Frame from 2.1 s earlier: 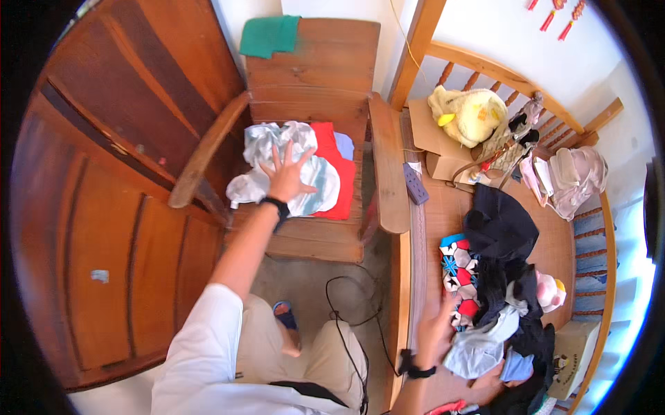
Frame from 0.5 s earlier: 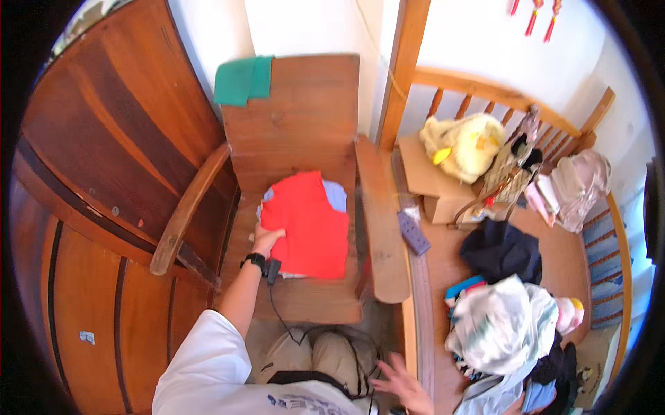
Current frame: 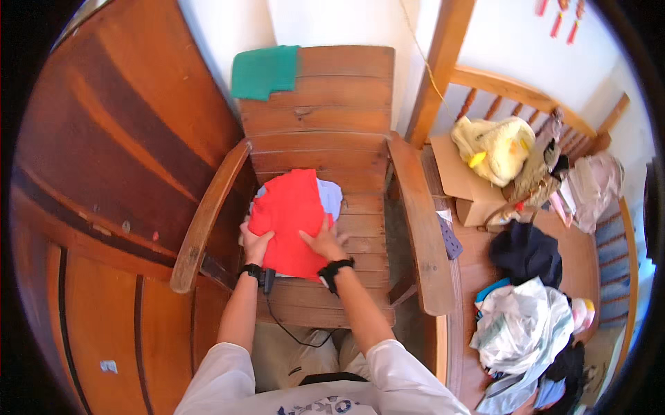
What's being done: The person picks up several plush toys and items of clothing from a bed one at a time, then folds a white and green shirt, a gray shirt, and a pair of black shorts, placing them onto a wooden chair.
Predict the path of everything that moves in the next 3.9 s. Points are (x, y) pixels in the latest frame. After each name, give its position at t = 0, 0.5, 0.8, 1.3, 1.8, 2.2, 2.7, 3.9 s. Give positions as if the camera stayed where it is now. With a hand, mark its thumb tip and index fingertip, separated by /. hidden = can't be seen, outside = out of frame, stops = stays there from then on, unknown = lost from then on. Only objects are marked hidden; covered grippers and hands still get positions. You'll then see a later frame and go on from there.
white and green striped shirt: (522, 326) (522, 326) (522, 326) (522, 326) (522, 326) (522, 326) (523, 327) outside
left hand: (268, 229)/(249, 215) (298, 249)/(281, 219) (295, 244)/(284, 216) (329, 326)/(330, 313) (345, 344)/(347, 332) (361, 364)/(365, 353) (327, 370)/(327, 361) unknown
right hand: (298, 227)/(327, 210) (313, 291)/(317, 272) (361, 358)/(363, 338) (438, 410)/(459, 395) (514, 371)/(525, 362) (533, 345)/(550, 343) (542, 336)/(548, 330) unknown

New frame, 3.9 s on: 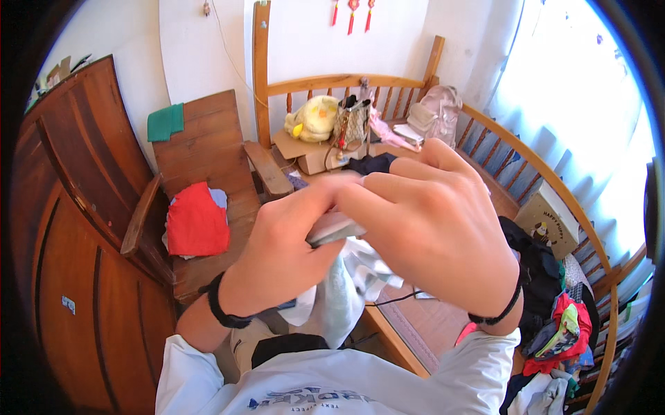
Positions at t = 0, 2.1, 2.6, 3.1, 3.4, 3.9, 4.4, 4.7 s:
white and green striped shirt: (341, 275) hidden hidden (442, 243) (441, 248) (439, 263) (441, 264) (440, 254)

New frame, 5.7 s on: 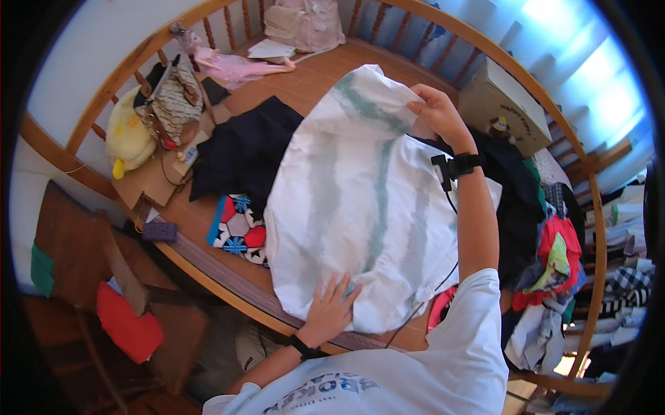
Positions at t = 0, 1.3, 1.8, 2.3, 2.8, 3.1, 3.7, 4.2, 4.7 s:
white and green striped shirt: (359, 213) (383, 231) (391, 223) (404, 221) (417, 239) (417, 245) (405, 268) (343, 249) (343, 249)
left hand: (352, 308)/(359, 283) (465, 199)/(473, 200) (486, 151)/(481, 139) (500, 105)/(506, 104) (522, 123)/(526, 132) (521, 131)/(516, 133) (408, 55)/(421, 58) (243, 159)/(246, 147) (264, 192)/(235, 167)
right hand: (405, 107)/(401, 102) (457, 266)/(455, 261) (454, 260)/(454, 253) (486, 293)/(490, 277) (461, 330)/(459, 328) (461, 344)/(462, 339) (456, 385)/(460, 383) (333, 363)/(314, 347) (416, 194)/(422, 184)

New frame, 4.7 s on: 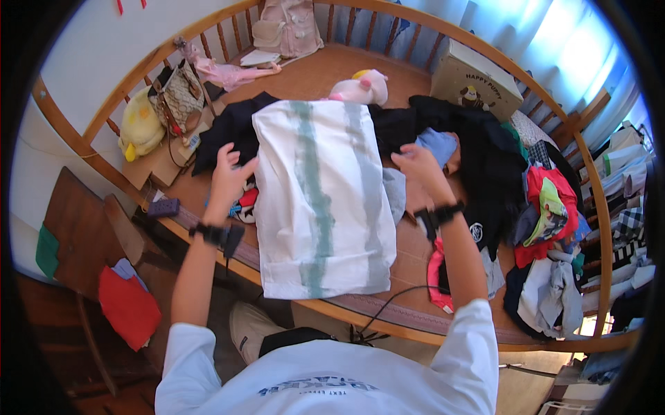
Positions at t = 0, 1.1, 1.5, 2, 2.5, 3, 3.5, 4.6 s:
white and green striped shirt: (324, 197) (328, 160) (368, 111) (365, 282) (357, 285) (341, 255) (352, 257) (163, 343)
left hand: (256, 159)/(233, 144) (281, 96)/(285, 90) outside (294, 300)/(300, 281) (310, 311)/(306, 300) (301, 238)/(286, 231) (319, 254)/(316, 249) (155, 367)/(149, 364)
right hand: (391, 152)/(398, 147) (401, 85)/(393, 84) (485, 10)/(469, 3) (459, 303)/(457, 285) (431, 294)/(430, 285) (382, 221)/(392, 206) (397, 234)/(398, 223) (167, 314)/(167, 308)

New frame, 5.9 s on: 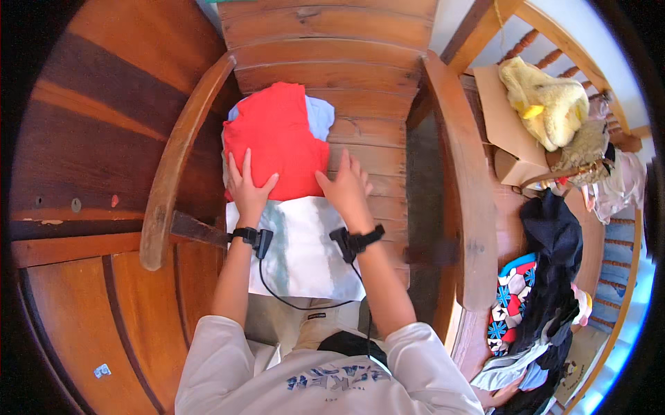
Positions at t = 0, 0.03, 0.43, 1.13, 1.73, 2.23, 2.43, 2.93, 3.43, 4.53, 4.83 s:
white and green striped shirt: (299, 247) (299, 247) (308, 242) (327, 238) (358, 175) (357, 169) stops
left hand: (280, 170)/(253, 141) (279, 169)/(253, 140) (268, 212)/(247, 187) (333, 161)/(329, 132) (310, 169)/(307, 144) (352, 173)/(352, 148) (348, 175)/(347, 145) (329, 156)/(326, 132) (334, 172)/(332, 157) (351, 240)/(351, 214) (352, 241)/(356, 216)
right hand: (321, 167)/(350, 144) (327, 176)/(358, 154) (345, 224)/(362, 215) (388, 190)/(389, 186) (354, 110)/(348, 106) (358, 148)/(373, 127) (350, 147)/(360, 126) (321, 198)/(320, 179) outside unknown

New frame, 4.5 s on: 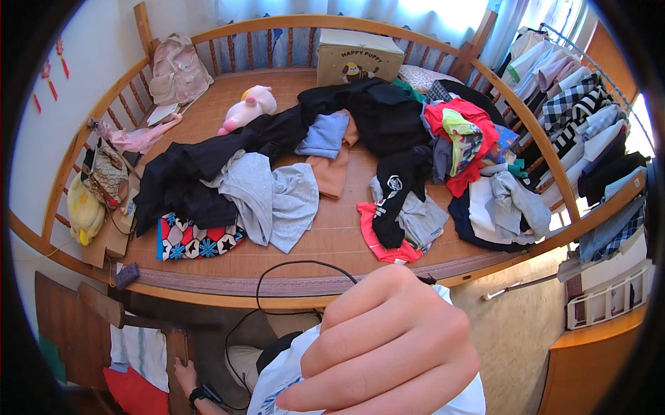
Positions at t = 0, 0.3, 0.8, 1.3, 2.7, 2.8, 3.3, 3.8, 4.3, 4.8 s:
gray shirt with black lettering: (270, 197) (270, 197) (270, 197) (270, 197) (270, 197) (265, 194) (273, 194) (325, 250) (243, 207) (239, 284)
left hand: (189, 360)/(176, 356) (188, 360)/(175, 354) (190, 362)/(174, 354) (191, 361)/(175, 355) (196, 364)/(176, 357) (197, 365)/(176, 359) (200, 358)/(185, 351) (256, 195)/(271, 169) (54, 108)/(68, 81) unknown
right hand: outside outside outside outside (261, 216)/(269, 186) (261, 214)/(269, 186) (319, 172)/(314, 166) (391, 165)/(343, 139) (483, 17)/outside (555, 38)/(542, 10)

